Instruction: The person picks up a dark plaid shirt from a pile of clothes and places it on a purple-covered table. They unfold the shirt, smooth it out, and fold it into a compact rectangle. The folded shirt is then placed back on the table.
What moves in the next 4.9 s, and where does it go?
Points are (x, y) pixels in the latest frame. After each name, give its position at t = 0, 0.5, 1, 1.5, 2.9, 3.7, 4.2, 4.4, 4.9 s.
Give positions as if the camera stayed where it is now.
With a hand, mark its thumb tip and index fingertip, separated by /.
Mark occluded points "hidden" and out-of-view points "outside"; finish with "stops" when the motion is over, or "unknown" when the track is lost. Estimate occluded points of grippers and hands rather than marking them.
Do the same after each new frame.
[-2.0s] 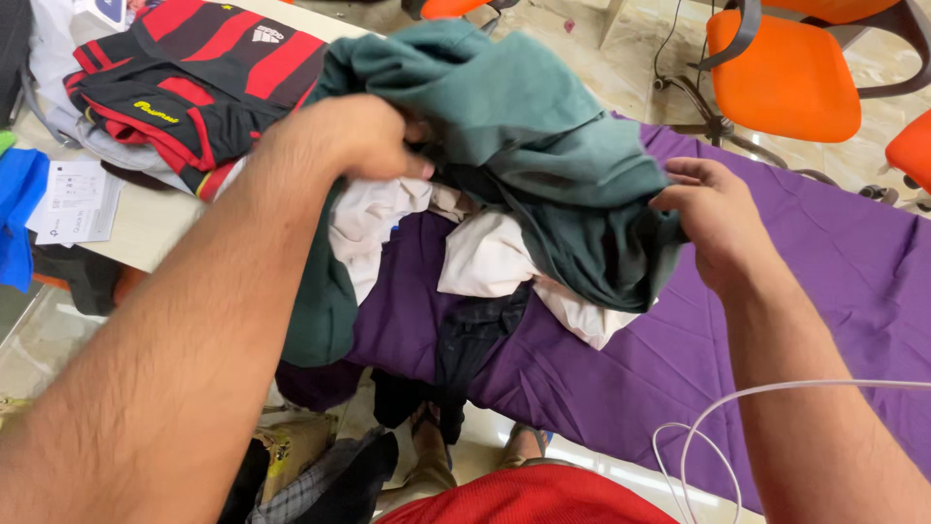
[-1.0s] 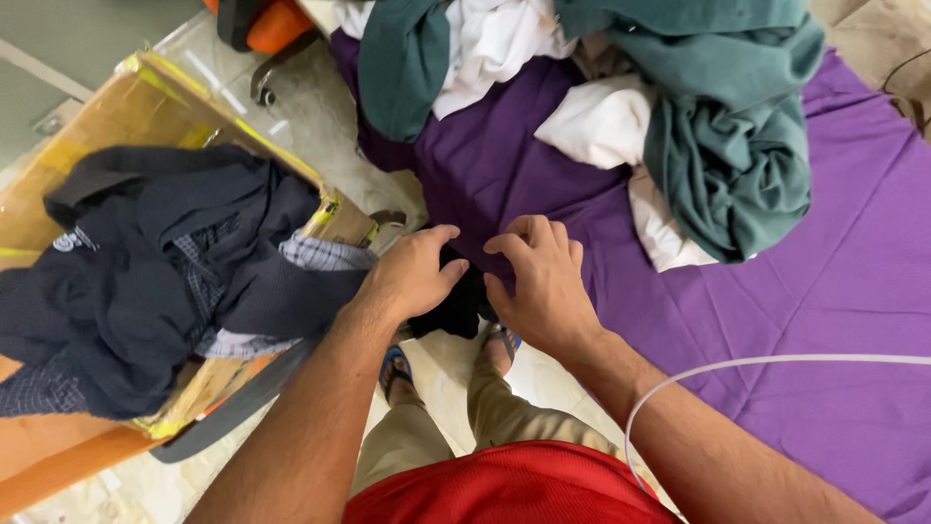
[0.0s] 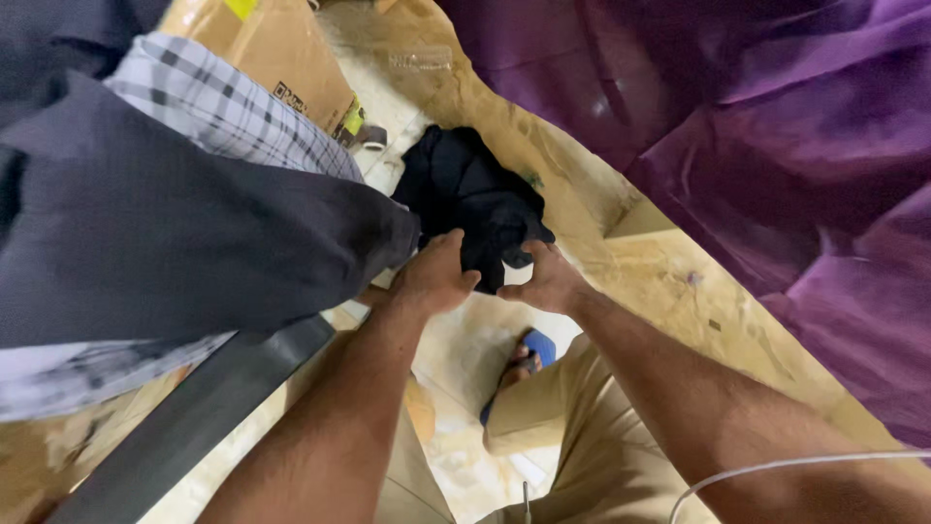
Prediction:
dark plaid shirt: (473, 196) (482, 264) (514, 275) (460, 254) (867, 147) (911, 227) outside outside outside
left hand: (475, 276)/(453, 229) (475, 303)/(458, 267) (474, 313)/(459, 278) (486, 292)/(470, 235) outside (889, 16)/outside outside outside outside
right hand: (502, 296)/(526, 244) (506, 305)/(547, 264) (521, 321)/(539, 317) (512, 255)/(499, 247) outside outside outside outside outside

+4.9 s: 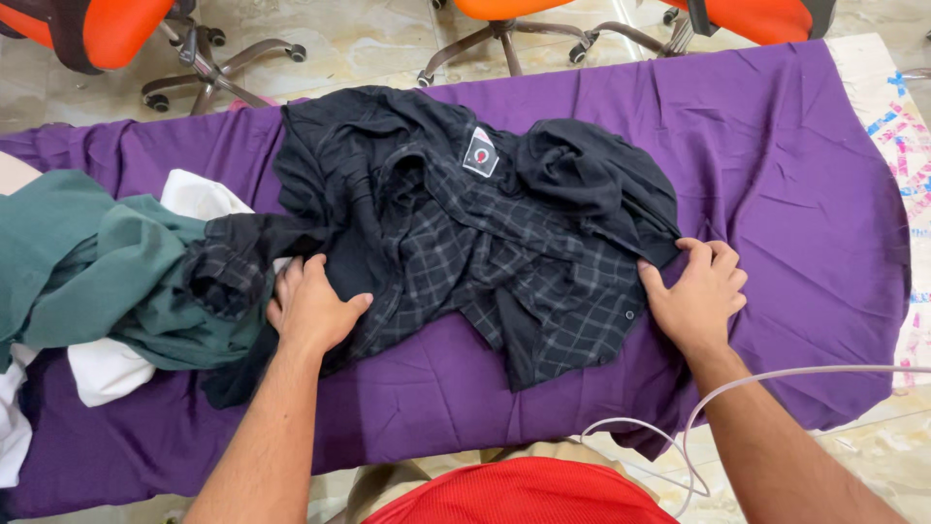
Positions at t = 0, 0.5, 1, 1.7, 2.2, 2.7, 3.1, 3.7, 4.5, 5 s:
dark plaid shirt: (465, 233) (451, 234) (451, 225) (415, 242) (261, 280) (259, 271) (258, 223) (313, 284) (295, 282) (298, 224)
left hand: (371, 297)/(319, 253) (376, 307)/(330, 263) (449, 307)/(456, 284) (401, 323)/(384, 284) (399, 286)/(369, 235) (230, 218)/(249, 189) (80, 173)/(130, 125) (226, 173)/(242, 167) (392, 237)/(421, 221) (135, 138)/(191, 126)
right hand: (644, 269)/(689, 243) (728, 229)/(784, 202) (490, 294)/(503, 214) (495, 247)/(506, 202) (383, 212)/(362, 223) (391, 297)/(395, 267) (491, 187)/(495, 169) (514, 315)/(492, 289) (407, 276)/(411, 213) (564, 98)/(563, 67)

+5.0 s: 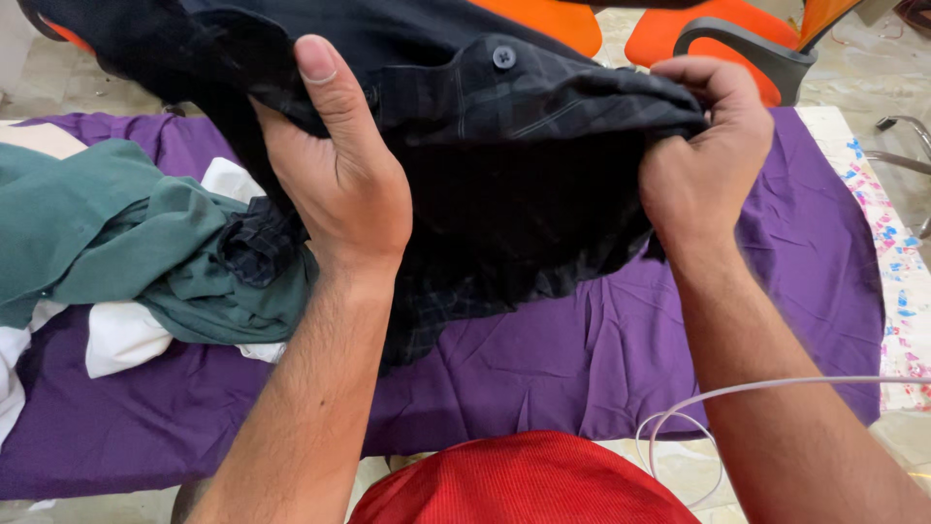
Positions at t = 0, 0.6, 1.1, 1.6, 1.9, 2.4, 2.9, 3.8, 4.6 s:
dark plaid shirt: (465, 167) (440, 244) (427, 240) (426, 242) (441, 234) (446, 238) (425, 247) (431, 245) (452, 245)
left hand: (328, 84)/(341, 86) (496, 217)/(489, 192) (495, 264)/(487, 260) (537, 250)/(533, 244) (508, 242)/(495, 210) (490, 226)/(492, 217) (542, 236)/(545, 200) (534, 239)/(535, 231) (521, 218)/(508, 244)
right hand: (649, 107)/(654, 80) (570, 243)/(542, 229) (544, 240)/(530, 239) (560, 223)/(546, 221) (570, 206)/(556, 198) (617, 185)/(602, 182) (558, 215)/(548, 204) (541, 213)/(545, 206) (582, 223)/(583, 207)

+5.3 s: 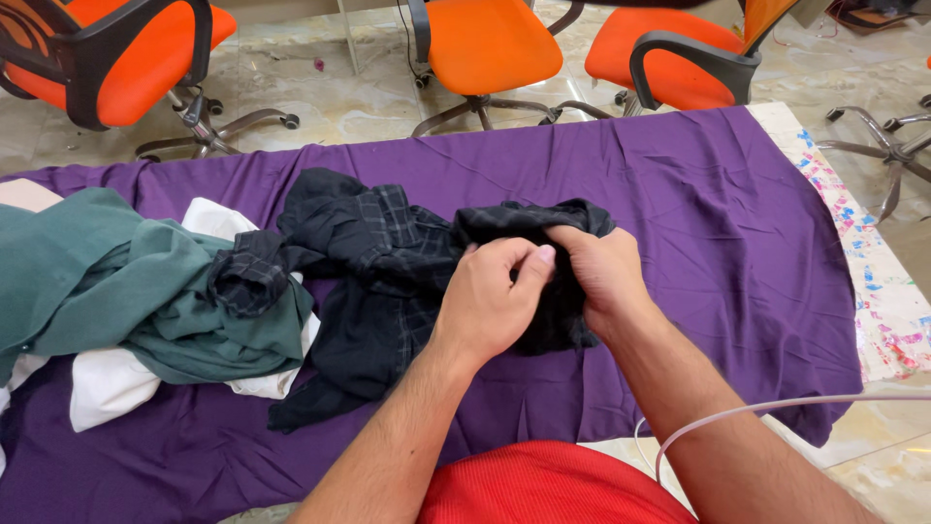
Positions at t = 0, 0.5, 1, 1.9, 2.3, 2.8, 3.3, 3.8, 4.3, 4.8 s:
dark plaid shirt: (425, 269) (406, 268) (384, 275) (423, 293) (442, 299) (492, 281) (452, 290) (429, 290) stops
left hand: (544, 250)/(541, 261) (516, 254)/(515, 244) (479, 263)/(448, 196) (505, 271)/(495, 274) (508, 285)/(502, 281) (521, 259)/(529, 244) (492, 240)/(476, 223) (531, 261)/(517, 204) (510, 282)/(500, 270) (492, 247)/(491, 249)
right hand: (550, 227)/(549, 226) (539, 216)/(528, 220) (469, 247)/(476, 243) (495, 302)/(481, 319) (522, 302)/(499, 313) (605, 206)/(589, 210) (570, 221)/(590, 206) (525, 235)/(517, 249) (526, 226)/(509, 244) (538, 275)/(508, 224)

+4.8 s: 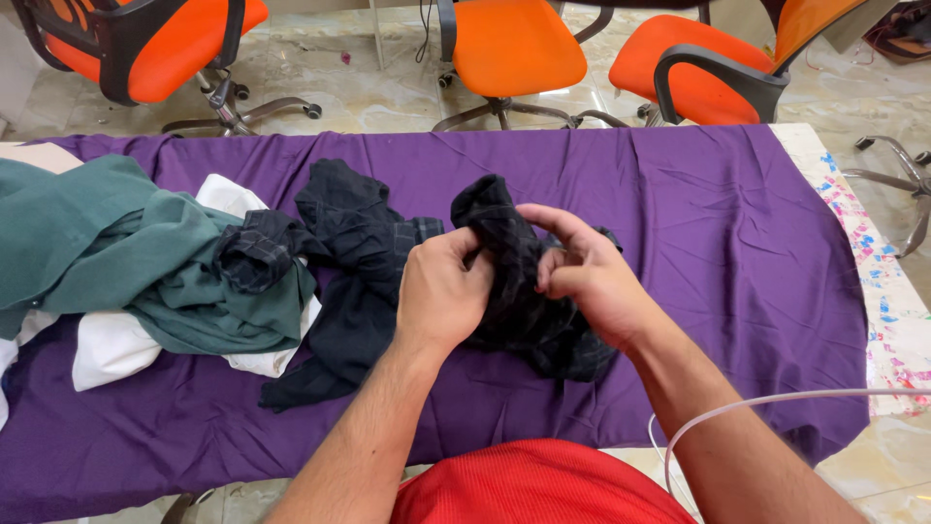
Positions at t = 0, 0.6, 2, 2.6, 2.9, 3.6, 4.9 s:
dark plaid shirt: (429, 277) (448, 269) (419, 273) (417, 269) (444, 275) (416, 275) (418, 282)
left hand: (494, 246)/(493, 248) (406, 196)/(404, 205) (509, 271)/(494, 274) (503, 250)/(500, 252) (482, 234)/(472, 245) (504, 243)/(495, 235) (509, 290)/(490, 270)
right hand: (537, 277)/(512, 225) (608, 262)/(609, 248) (536, 249)/(523, 246) (524, 296)/(505, 270) (574, 260)/(575, 253) (504, 283)/(511, 258) (515, 286)/(510, 275)

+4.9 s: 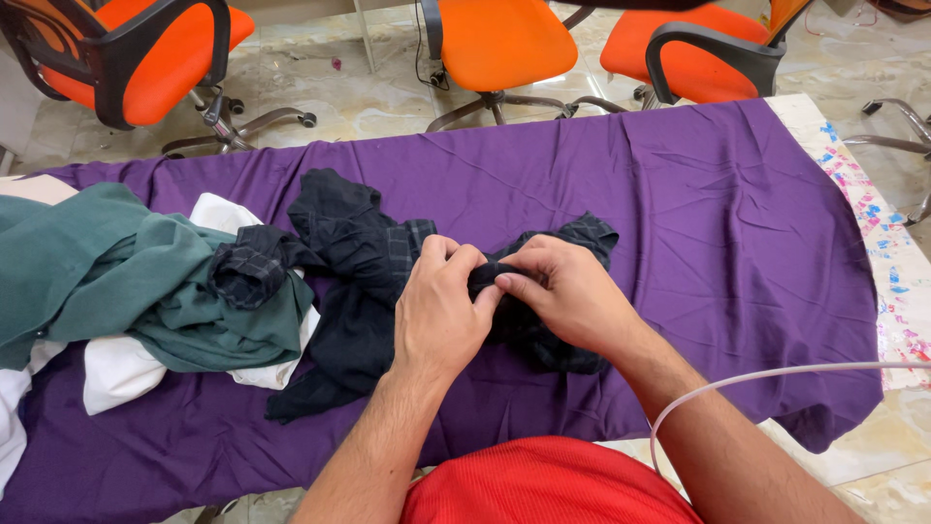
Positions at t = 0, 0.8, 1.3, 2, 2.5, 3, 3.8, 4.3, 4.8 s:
dark plaid shirt: (407, 284) (405, 279) (431, 280) (418, 280) (437, 281) (438, 279) (422, 281) stops
left hand: (500, 285)/(479, 266) (481, 262)/(488, 251) (405, 219)/(398, 225) (459, 233)/(449, 256) (432, 231)/(434, 258) (445, 228)/(453, 252) (454, 233)/(465, 267) (460, 232)/(468, 266) (461, 239)/(453, 275)
right hand: (506, 280)/(500, 270) (512, 284)/(513, 257) (534, 269)/(541, 257) (491, 269)/(493, 268) (488, 277)/(509, 267) (498, 296)/(503, 272) (499, 269)/(498, 258) (497, 295)/(487, 260) (531, 258)/(508, 241)

